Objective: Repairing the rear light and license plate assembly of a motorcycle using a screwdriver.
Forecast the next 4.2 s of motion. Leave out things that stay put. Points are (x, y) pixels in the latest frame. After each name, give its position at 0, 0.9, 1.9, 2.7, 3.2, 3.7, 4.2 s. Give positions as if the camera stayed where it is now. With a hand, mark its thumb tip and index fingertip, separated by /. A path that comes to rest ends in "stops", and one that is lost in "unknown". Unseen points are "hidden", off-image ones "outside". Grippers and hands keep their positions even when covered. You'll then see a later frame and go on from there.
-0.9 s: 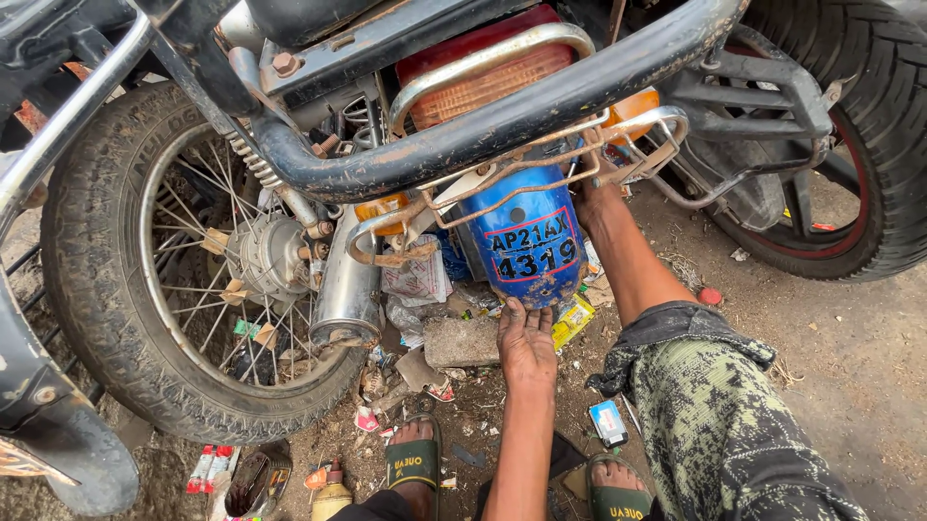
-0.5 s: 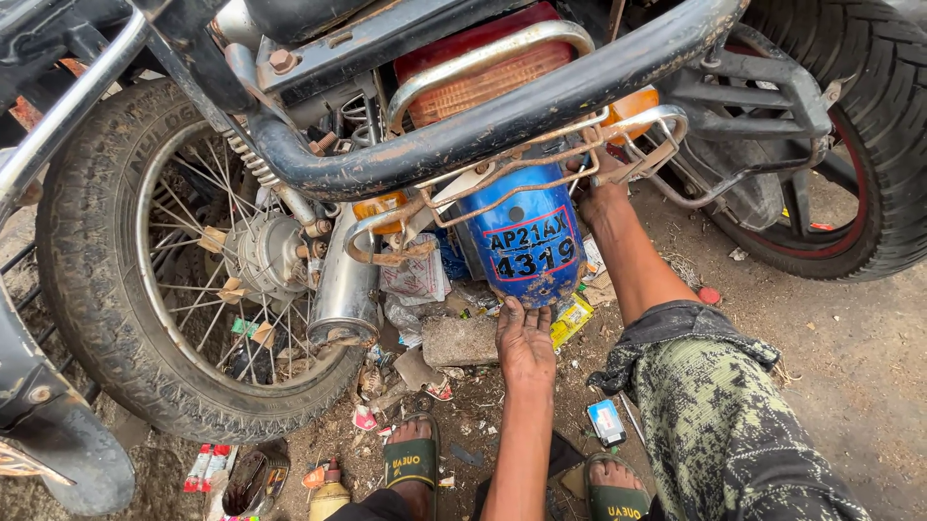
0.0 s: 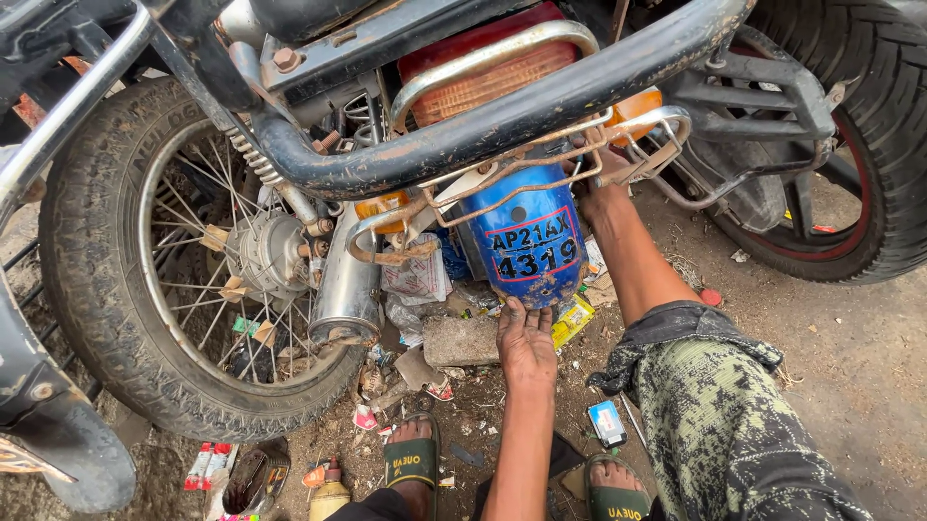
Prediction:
right hand: (592, 130)/(579, 142) (578, 140)/(574, 150) (575, 142)/(576, 159) (580, 140)/(577, 151) (587, 145)/(583, 157) stops

